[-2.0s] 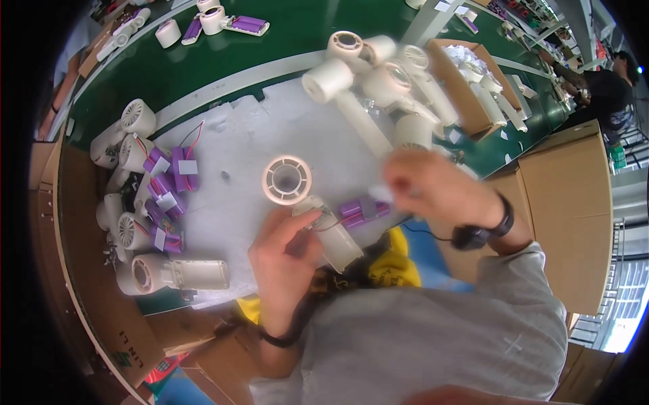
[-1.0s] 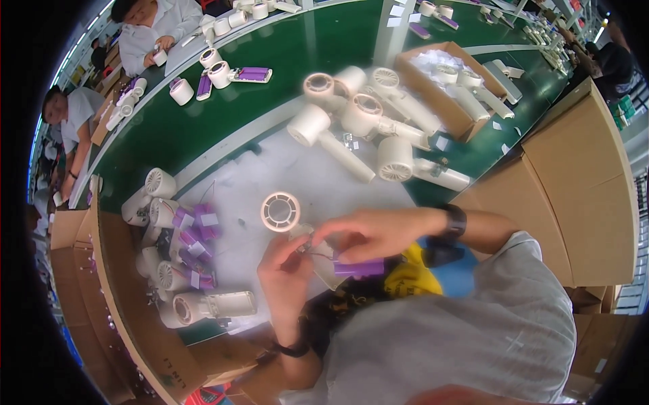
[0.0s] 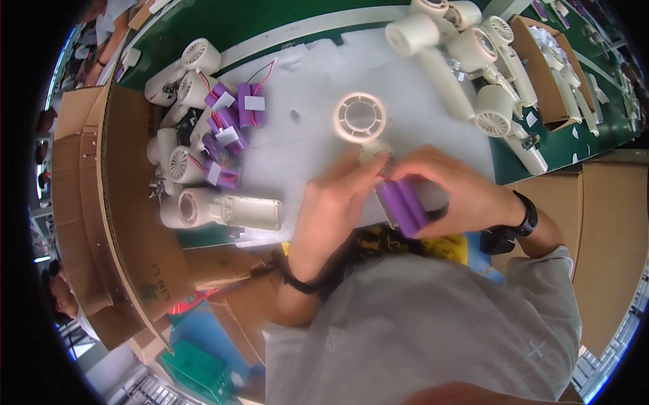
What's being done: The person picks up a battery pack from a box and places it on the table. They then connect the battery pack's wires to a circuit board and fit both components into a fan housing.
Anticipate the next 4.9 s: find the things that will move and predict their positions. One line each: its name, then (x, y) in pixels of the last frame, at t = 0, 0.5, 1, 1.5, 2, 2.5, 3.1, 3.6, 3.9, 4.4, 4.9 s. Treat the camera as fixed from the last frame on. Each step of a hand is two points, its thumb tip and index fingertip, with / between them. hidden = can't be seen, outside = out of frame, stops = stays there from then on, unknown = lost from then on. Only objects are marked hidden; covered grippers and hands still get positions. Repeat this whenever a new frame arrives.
white fan housing: (375, 154) (360, 150) (351, 142) (342, 157) (307, 108) (217, 16) (217, 16) (217, 16) hidden hidden hidden
purple battery pack: (403, 206) (400, 199) (388, 190) (386, 200) (363, 136) (257, 0) (257, 0) (257, 0) hidden hidden hidden
white fan housing: (431, 61) (431, 61) (431, 61) (431, 61) (431, 61) (431, 61) (431, 61) (441, 61) (401, 121) (388, 132) (392, 148)
purple battery pack: (251, 104) (251, 104) (251, 104) (251, 104) (251, 104) (251, 104) (434, 89) (438, 129) (438, 144) (439, 161) (435, 177)
left hand: (375, 179)/(382, 152) (370, 185)/(391, 153) (395, 197)/(397, 154) (401, 199)/(403, 157) (391, 179)/(379, 143) (382, 177)/(382, 167) (381, 181)/(382, 172) (380, 182)/(380, 172) (369, 169)/(361, 142) (389, 169)/(385, 131) (368, 185)/(368, 157)
right hand: (416, 233)/(391, 181) (422, 230)/(408, 195) (418, 222)/(408, 186) (427, 229)/(400, 184) (412, 154)/(391, 110) (308, 67)/(292, 56) outside/(442, 11) (461, 104)/(482, 97) (403, 177)/(417, 169) (423, 161)/(436, 155) (418, 176)/(428, 170)

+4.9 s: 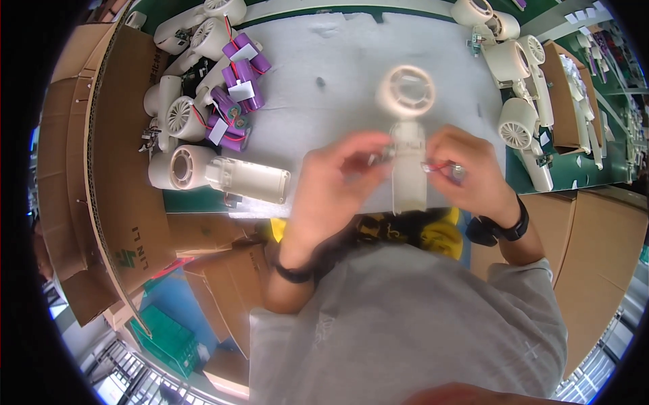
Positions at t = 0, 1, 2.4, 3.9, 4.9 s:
purple battery pack: (453, 172) (446, 169) (447, 172) (454, 144) (455, 182)
left hand: (379, 169)/(385, 140) (384, 179)/(395, 148) (395, 174)/(402, 115) (397, 161)/(420, 141) (413, 173)/(420, 146)
right hand: (431, 168)/(443, 165) (422, 172)/(436, 165) (420, 167)/(418, 148) (430, 151)/(436, 137) (425, 176)/(429, 167)

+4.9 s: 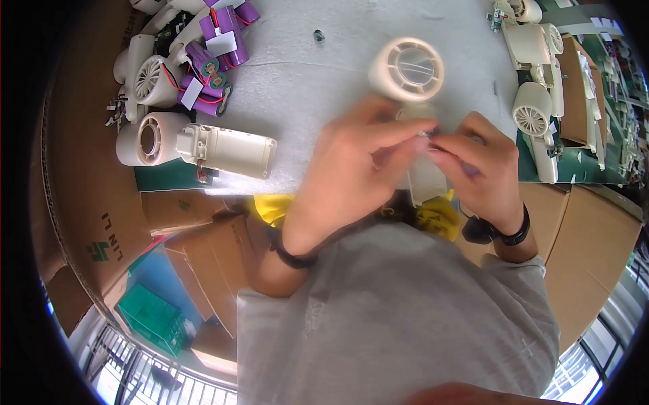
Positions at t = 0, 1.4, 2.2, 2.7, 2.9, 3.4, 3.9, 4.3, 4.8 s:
white fan housing: (418, 115) (419, 117) (420, 114) (418, 112) (409, 99) (406, 98) (399, 105) (380, 101) (375, 97)
purple battery pack: (469, 165) (463, 158) (461, 144) (462, 136) (464, 142) (452, 127) (438, 131) (426, 125) (417, 123)
left hand: (417, 148)/(429, 119) (399, 149)/(429, 120) (399, 148)/(430, 119) (398, 142)/(428, 117) (392, 130)/(418, 100) (394, 124)/(414, 95) (389, 131)/(406, 102) (376, 126)/(390, 97) (368, 123)/(382, 94)
right hand: (429, 153)/(435, 144) (426, 152)/(430, 135) (428, 147)/(427, 115) (427, 140)/(426, 105) (447, 160)/(433, 108) (473, 133)/(472, 113) (456, 153)/(461, 145) (448, 140)/(455, 135) (438, 138)/(448, 133)

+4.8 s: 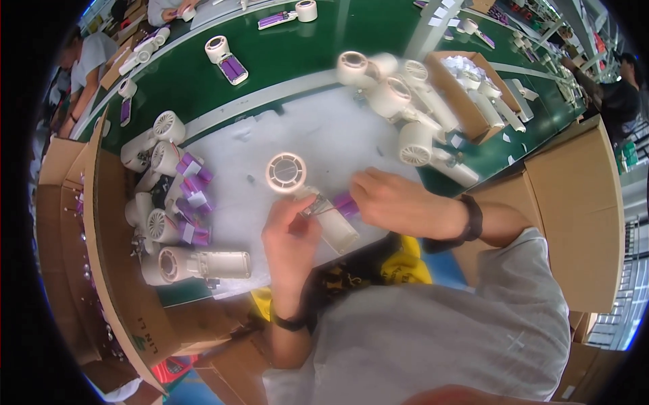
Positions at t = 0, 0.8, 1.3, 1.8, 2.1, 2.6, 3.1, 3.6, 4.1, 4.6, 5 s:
white fan housing: (310, 200) (300, 203) (311, 198) (314, 197) (316, 196) (319, 195) (320, 192) stops
purple battery pack: (347, 205) (339, 212) (371, 222) (374, 228) (360, 232) (359, 230) (362, 228) (368, 230) (360, 228) stops
left hand: (314, 219)/(313, 197) (302, 224)/(299, 200) (320, 217)/(314, 195) (324, 217)/(320, 192) (327, 216)/(325, 192) (322, 220)/(328, 192) (327, 217)/(330, 191) (334, 218)/(331, 194) (342, 233)/(330, 191) (341, 229)/(331, 187) (342, 227)/(331, 186)
right hand: (366, 207)/(373, 200) (355, 216)/(337, 192) (372, 234)/(335, 206) (390, 248)/(346, 212) (375, 250)/(339, 214) (374, 244)/(349, 221) (373, 243)/(361, 224) (375, 247)/(368, 225) (368, 250)/(369, 232) (363, 243)/(357, 221) (361, 227)/(349, 204)

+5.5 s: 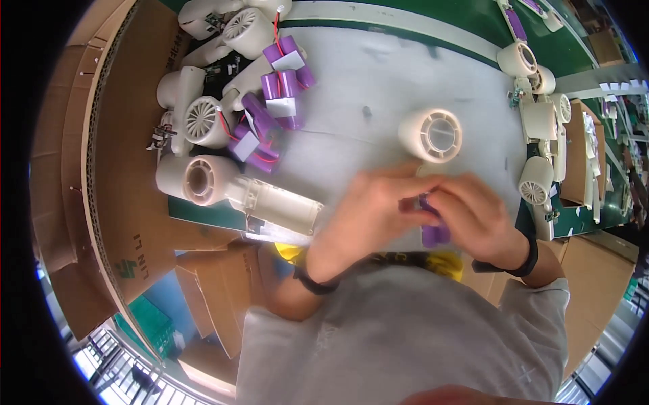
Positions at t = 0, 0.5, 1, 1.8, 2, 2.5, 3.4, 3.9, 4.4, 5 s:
white fan housing: (433, 170) (433, 175) (448, 67) outside outside outside hidden hidden hidden hidden
purple battery pack: (434, 221) (436, 222) (455, 105) (474, 20) outside outside hidden hidden hidden hidden
white fan housing: (540, 197) (540, 197) (540, 197) (540, 197) (540, 197) (534, 195) (463, 162) (455, 164) (449, 173) (447, 173)
purple battery pack: (284, 55) (284, 55) (284, 55) (469, 12) (602, 118) (551, 195) (510, 188) (481, 185) (478, 194) (474, 207)
left hand: (428, 222)/(441, 175) (431, 221)/(444, 178) (431, 195)/(433, 151) (411, 195)/(413, 189) (407, 195)/(409, 189) (403, 194)/(406, 186) (418, 190)/(421, 163) (438, 194)/(436, 169) (421, 204)/(421, 178) (407, 196)/(431, 189)
right hand: (438, 214)/(434, 194) (447, 231)/(443, 203) (458, 153)/(467, 110) outside (623, 78)/(602, 50) (536, 203)/(542, 177) (450, 188)/(459, 170) (456, 188)/(459, 169) (437, 196)/(440, 186) (436, 200)/(443, 193)

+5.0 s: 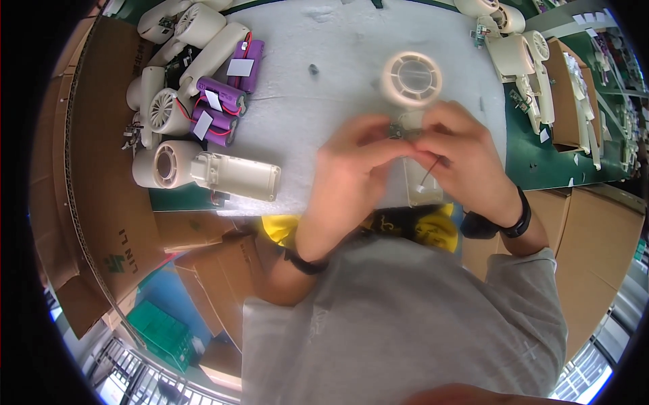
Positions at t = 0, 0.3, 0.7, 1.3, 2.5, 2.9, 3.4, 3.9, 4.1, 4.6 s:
purple battery pack: (452, 154) (451, 162) (469, 152) hidden (457, 163) (458, 165) (451, 154) (451, 157) (451, 162) (453, 149)
left hand: (382, 154)/(404, 142) (401, 158)/(418, 141) (399, 158)/(410, 135) (405, 169)/(408, 148) (397, 167)/(404, 134) (399, 165)/(403, 136) (393, 161)/(414, 129) (394, 158)/(408, 136) (395, 162)/(411, 142) (407, 156)/(414, 127)
right hand: (414, 154)/(418, 145) (424, 161)/(423, 151) (434, 152)/(425, 136) (421, 170)/(421, 150) (420, 161)/(417, 150) (422, 161)/(419, 150) (417, 155)/(419, 133) (420, 156)/(420, 128) (422, 159)/(418, 131) (418, 150)/(422, 126)

